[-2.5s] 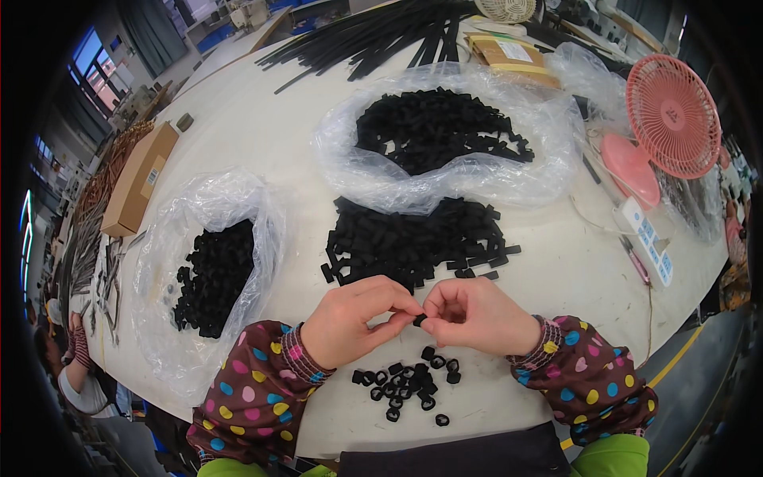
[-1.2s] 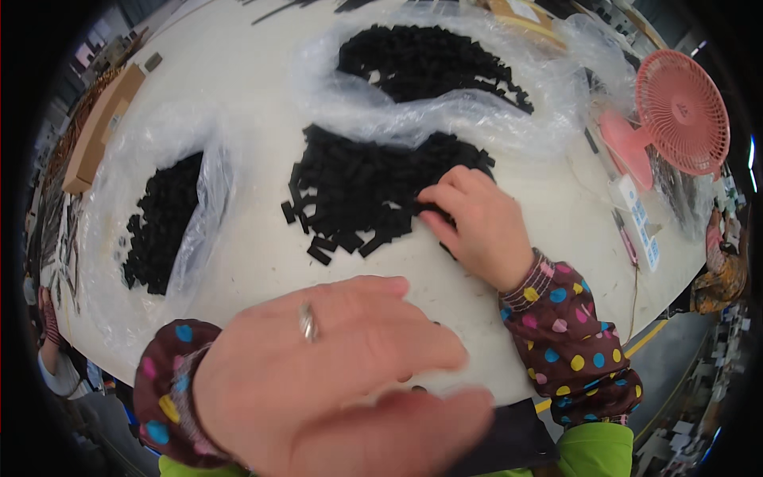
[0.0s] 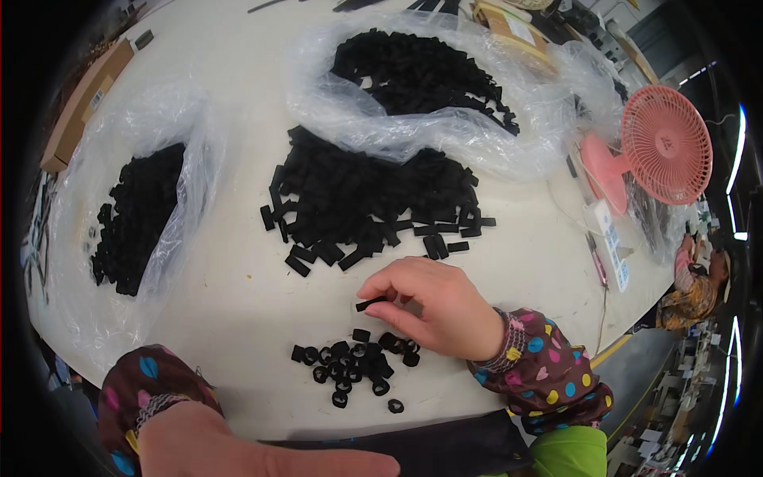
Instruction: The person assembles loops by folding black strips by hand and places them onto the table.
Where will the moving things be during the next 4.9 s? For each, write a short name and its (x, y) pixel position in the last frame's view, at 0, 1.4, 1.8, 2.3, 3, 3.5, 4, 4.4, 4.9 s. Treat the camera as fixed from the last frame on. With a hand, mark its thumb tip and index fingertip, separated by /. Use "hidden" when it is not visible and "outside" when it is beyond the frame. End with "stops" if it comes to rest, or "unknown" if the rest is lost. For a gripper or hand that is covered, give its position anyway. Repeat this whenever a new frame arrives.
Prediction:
black fabric loop: (371, 303) (384, 269) (381, 272) (386, 290) (396, 288) (386, 274) (393, 288) (390, 271) (376, 307)
left hand: outside (373, 270)/(390, 253) (354, 274)/(368, 270) (376, 288)/(375, 283) (374, 297)/(378, 284) (372, 278)/(368, 264) (379, 294)/(375, 276) (378, 274)/(370, 254) (378, 297)/(373, 289)
right hand: (382, 311)/(383, 297) (393, 273)/(394, 267) (387, 287)/(388, 280) (394, 299)/(404, 287) (409, 289)/(405, 277) (394, 287)/(409, 273) (402, 295)/(404, 287) (394, 287)/(411, 272) (407, 295)/(414, 280)

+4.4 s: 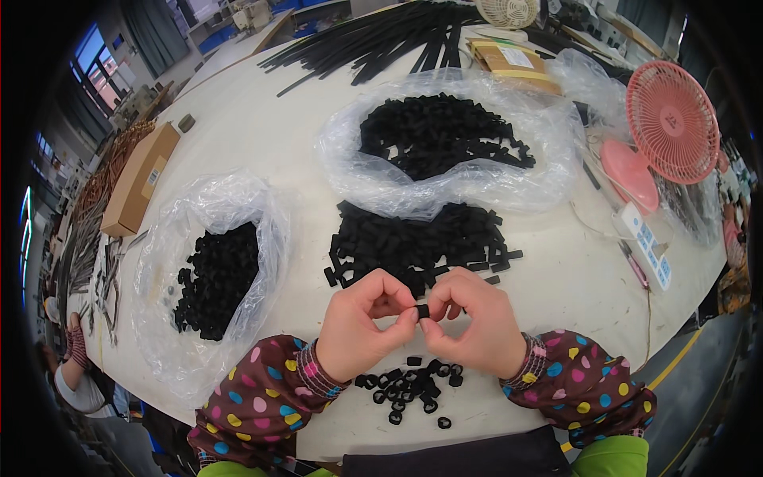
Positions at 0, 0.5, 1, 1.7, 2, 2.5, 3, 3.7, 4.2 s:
black fabric loop: (422, 311) (417, 341) hidden hidden hidden hidden hidden hidden hidden
black fabric loop: hidden hidden (452, 284) (425, 300) (423, 309) (415, 313) (426, 317) (427, 319) (426, 332)
left hand: (414, 315)/(406, 299) (417, 333)/(414, 327) (416, 327)/(414, 317) (409, 312)/(415, 294) (410, 315)/(409, 302) (404, 315)/(402, 307) (417, 323)/(416, 317) (414, 324)/(407, 317) (411, 342)/(411, 329)
right hand: (427, 323)/(438, 310) (442, 329)/(446, 317) (459, 293)/(461, 282) (429, 308)/(431, 291) (424, 321)/(429, 302) (426, 323)/(427, 315) (433, 325)/(440, 318) (435, 330)/(437, 316) (432, 337)/(430, 325)

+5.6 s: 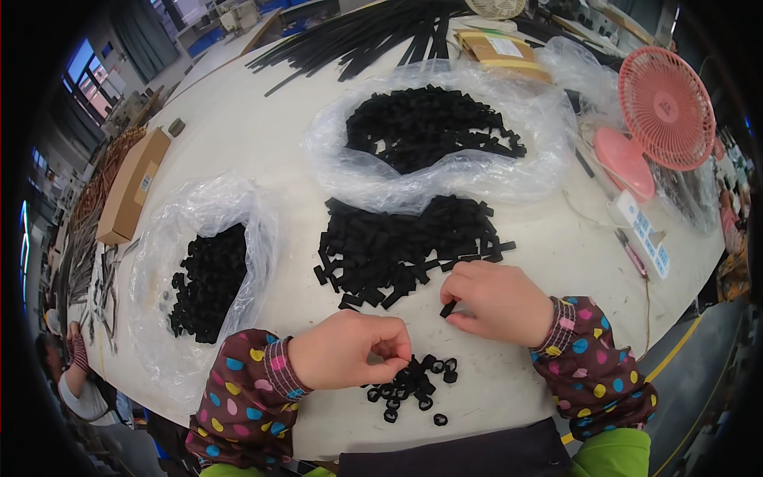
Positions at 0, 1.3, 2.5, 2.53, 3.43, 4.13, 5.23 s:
black fabric loop: (448, 308) (408, 315) hidden hidden (425, 338) (407, 324) (408, 338)
left hand: (398, 367)/(396, 358) (401, 321)/(408, 303) (433, 308)/(423, 294) (433, 305)/(422, 291) (414, 355)/(423, 331) (405, 331)/(399, 314) (399, 345)/(392, 335)
right hand: (453, 317)/(458, 303) (423, 317)/(418, 315) (448, 289)/(451, 285) (448, 288)/(451, 284) (432, 331)/(431, 325) (420, 332)/(423, 318) (419, 344)/(425, 335)

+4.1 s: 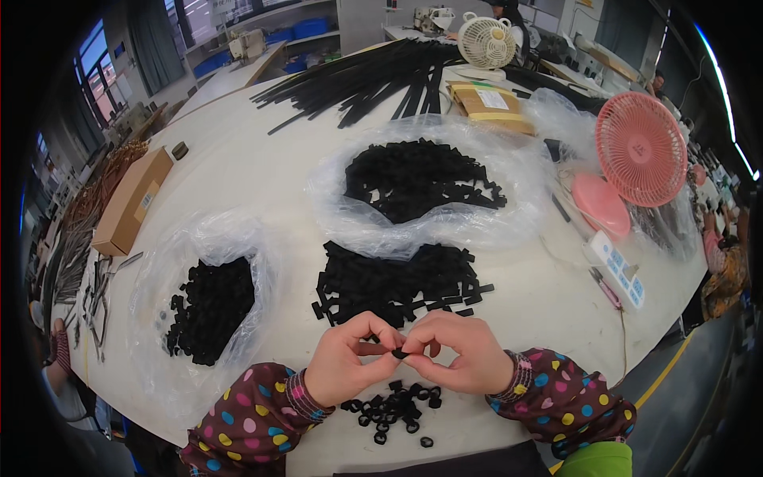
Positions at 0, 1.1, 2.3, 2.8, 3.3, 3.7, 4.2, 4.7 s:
left hand: (397, 360)/(392, 345) (390, 374)/(384, 365) (385, 353)/(380, 344) (398, 393)/(401, 385) (395, 349)/(397, 334) (391, 348)/(396, 332) (386, 342)/(393, 328) (387, 346)/(384, 337)
right hand: (411, 360)/(413, 348) (409, 373)/(414, 365) (406, 362)/(414, 353) (428, 309)/(427, 302) (416, 346)/(419, 334) (408, 348)/(406, 339) (405, 346)/(403, 335) (408, 359)/(402, 352)

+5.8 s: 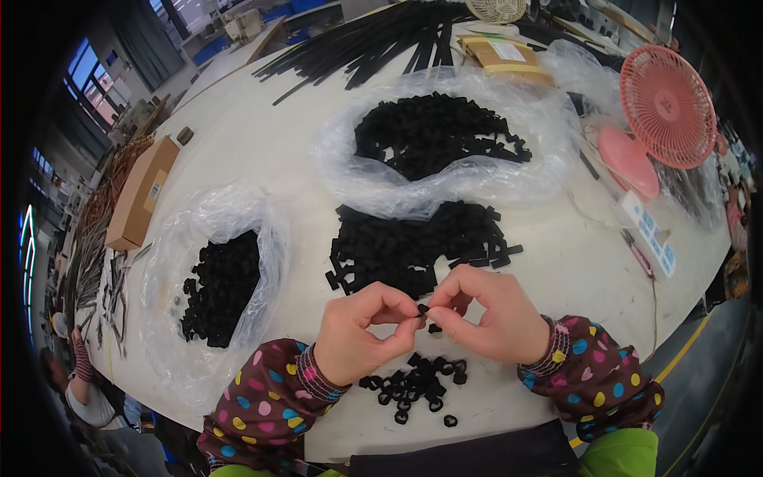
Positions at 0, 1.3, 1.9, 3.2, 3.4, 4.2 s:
black fabric loop: (434, 328) hidden hidden (433, 321) (430, 311) (426, 358)
left hand: (411, 320)/(407, 306) (414, 333)/(410, 319) (405, 309)/(396, 302) (418, 352)/(426, 344) (419, 332)/(414, 317) (424, 357)/(426, 347)
right hand: (435, 317)/(442, 307) (430, 327)/(432, 318) (423, 320)/(429, 308) (439, 326)/(435, 310) (434, 317)/(436, 312) (432, 291)/(443, 276)

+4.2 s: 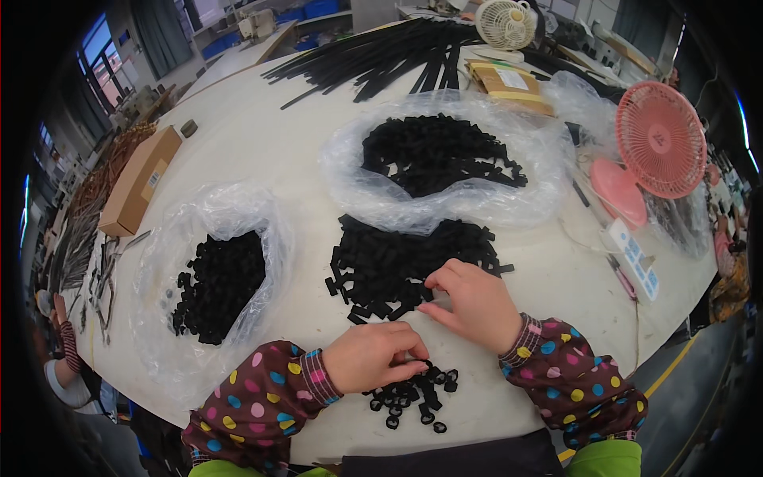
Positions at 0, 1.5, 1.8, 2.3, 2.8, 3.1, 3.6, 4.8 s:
left hand: (417, 366)/(419, 356) (400, 317)/(400, 307) (399, 318)/(396, 308) (400, 321)/(398, 308) (410, 329)/(409, 316) (400, 324)/(396, 309) (400, 327)/(397, 317) (391, 321)/(383, 311)
right hand: (428, 303)/(439, 290) (416, 322)/(416, 310) (415, 322)/(416, 307) (416, 327)/(420, 323) (419, 321)/(428, 315) (419, 319)/(428, 313) (420, 328)/(415, 318) (409, 332)/(415, 322)

